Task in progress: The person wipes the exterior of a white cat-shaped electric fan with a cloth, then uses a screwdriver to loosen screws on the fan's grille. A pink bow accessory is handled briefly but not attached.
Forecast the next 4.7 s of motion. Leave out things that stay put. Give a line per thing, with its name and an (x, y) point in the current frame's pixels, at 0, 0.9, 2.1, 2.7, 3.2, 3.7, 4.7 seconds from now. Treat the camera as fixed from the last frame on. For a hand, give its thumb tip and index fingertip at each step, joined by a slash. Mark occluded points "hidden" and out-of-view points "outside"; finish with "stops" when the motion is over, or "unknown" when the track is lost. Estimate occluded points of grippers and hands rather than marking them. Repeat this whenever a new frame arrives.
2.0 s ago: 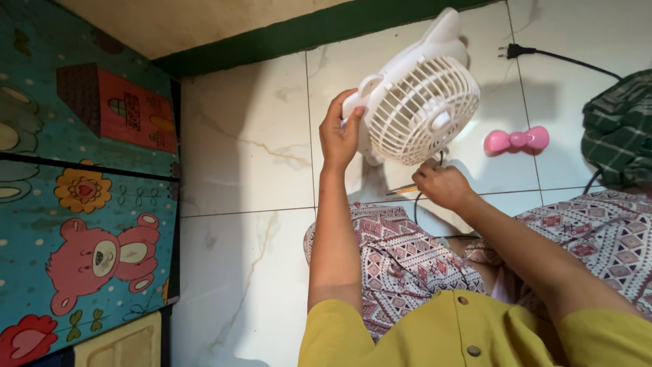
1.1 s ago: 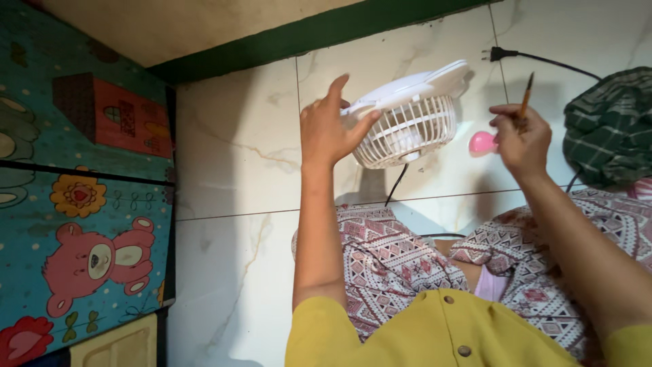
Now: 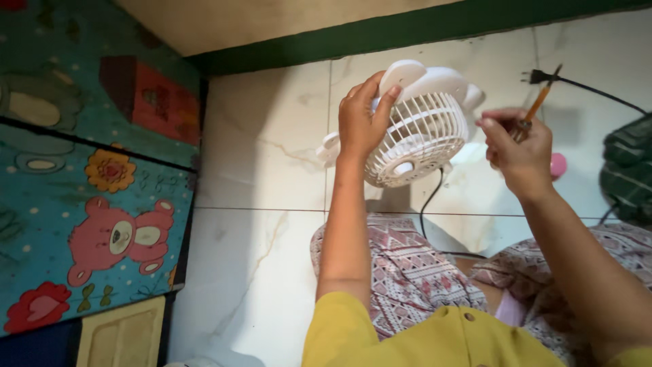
white cat-shaped electric fan: (413, 127) (380, 129) (388, 124) (381, 124) stops
orange screwdriver: (533, 109) (405, 65) (411, 59) (405, 101) (396, 100) (394, 100) (404, 103)
left hand: (395, 89)/(388, 73) (372, 79)/(364, 66) (375, 84)/(366, 73) (359, 85)/(349, 75) (360, 86)/(352, 76) (362, 88)/(353, 78) (361, 88)/(349, 73)
right hand: (484, 123)/(487, 119) (382, 77)/(383, 73) (385, 79)/(393, 78) (419, 119)/(417, 107) (409, 112)/(406, 110) (409, 116)/(408, 114) (419, 116)/(435, 107)

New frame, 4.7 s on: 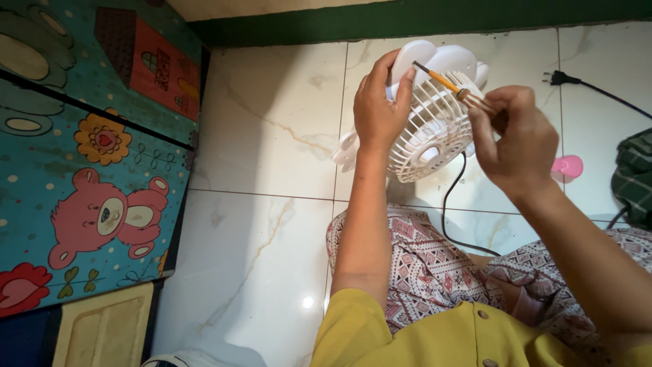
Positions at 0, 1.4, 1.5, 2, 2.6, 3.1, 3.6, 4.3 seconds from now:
orange screwdriver: (461, 93) (474, 83) (475, 84) (473, 91) (466, 98) (471, 97) stops
left hand: (412, 72)/(401, 54) (414, 75)/(404, 56) (418, 75)/(408, 56) (420, 75)/(410, 56) (422, 74)/(411, 56) (420, 74)/(410, 56) (422, 73)/(412, 55) (425, 74)/(415, 55)
right hand: (475, 109)/(497, 100) (501, 88)/(514, 83) (504, 88)/(508, 75) (480, 119)/(518, 102) (486, 120)/(501, 102) (483, 118)/(503, 97) (484, 129)/(505, 107) (472, 135)/(509, 106)

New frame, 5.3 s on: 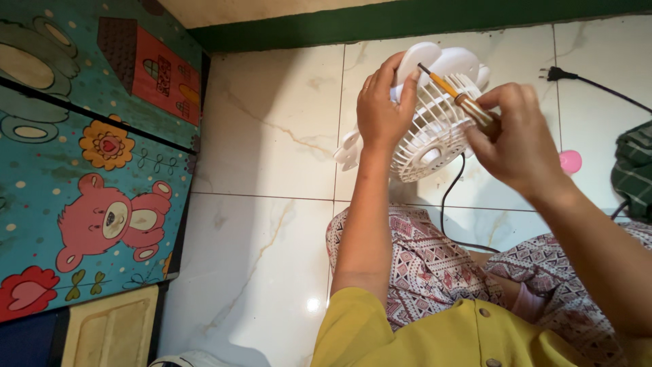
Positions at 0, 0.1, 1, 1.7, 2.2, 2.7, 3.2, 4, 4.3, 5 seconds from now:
orange screwdriver: (461, 99) (462, 93) (458, 99) (450, 109) (453, 102) (450, 106) stops
right hand: (468, 127)/(489, 104) (471, 113)/(489, 104) (465, 117)/(483, 105) (469, 110)/(455, 120) (460, 125)/(470, 108) (471, 102)/(466, 111) (469, 107)/(443, 114) (456, 123)/(473, 120) (464, 115)/(450, 118) (460, 115)/(459, 111)

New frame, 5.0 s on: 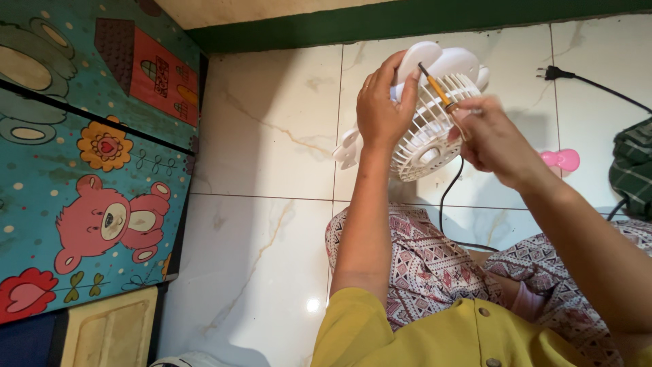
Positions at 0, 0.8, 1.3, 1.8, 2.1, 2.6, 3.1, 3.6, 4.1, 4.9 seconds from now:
right hand: (461, 112)/(460, 107) (447, 129)/(464, 113) (469, 105)/(454, 107) (457, 118)/(472, 106) (465, 109)/(460, 101) (454, 115)/(467, 103) (451, 115)/(462, 111) (473, 100)/(458, 103) (463, 109)/(468, 106) (470, 100)/(461, 101)

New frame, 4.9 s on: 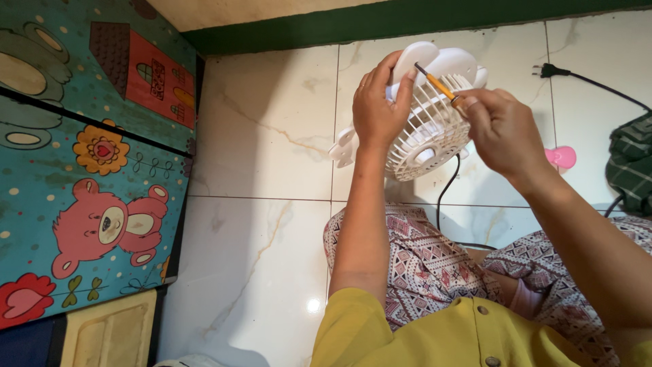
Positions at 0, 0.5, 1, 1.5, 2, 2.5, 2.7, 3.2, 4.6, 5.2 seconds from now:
white cat-shaped electric fan: (424, 115) (423, 115) (424, 115) (423, 116) (423, 116) (419, 116) (414, 115) (392, 118) (382, 126) (393, 122)
orange screwdriver: (454, 99) (457, 96) (448, 108) (448, 104) (449, 101) (472, 105) (503, 92) (463, 87) (462, 171) (487, 168)
left hand: (412, 72)/(402, 54) (412, 73)/(401, 54) (413, 73)/(404, 53) (411, 72)/(402, 54) (410, 73)/(401, 54) (400, 76)/(388, 56) (387, 76)/(377, 58) (353, 82)/(346, 64) (370, 88)/(371, 75) (378, 82)/(376, 68)
right hand: (465, 98)/(456, 99) (459, 107)/(465, 100) (441, 127)/(463, 111) (452, 105)/(463, 99) (459, 102)/(453, 113) (485, 96)/(460, 115) (492, 103)/(492, 112) (444, 100)/(447, 75) (449, 182)/(459, 178) (469, 174)/(473, 174)

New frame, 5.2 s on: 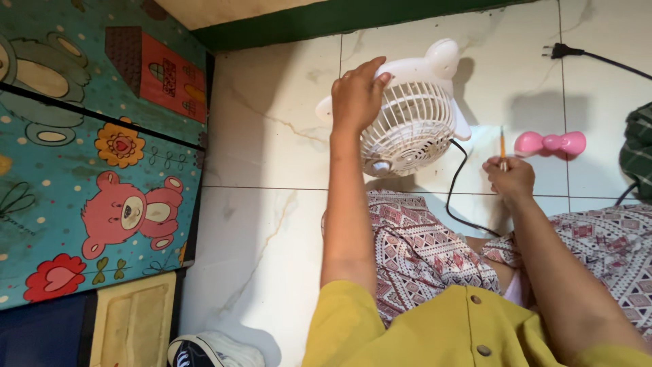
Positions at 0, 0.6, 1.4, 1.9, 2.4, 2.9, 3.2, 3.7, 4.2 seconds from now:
orange screwdriver: (503, 159) (474, 75) (402, 54) (422, 50) (430, 107) (420, 107) (419, 106) (420, 108) (428, 115)
left hand: (386, 74)/(384, 59) (384, 74)/(381, 57) (384, 77)/(384, 58) (385, 76)/(382, 56) (388, 87)/(380, 56) (388, 87)/(384, 63) (387, 86)/(384, 63) (390, 91)/(401, 63) (402, 92)/(407, 87)
right hand: (485, 166)/(489, 165) (446, 93)/(451, 88) (389, 86)/(411, 71) (401, 82)/(429, 53) (439, 123)/(437, 108) (429, 122)/(425, 109) (427, 122)/(421, 108) (426, 114)/(431, 105) (440, 109)/(440, 101)

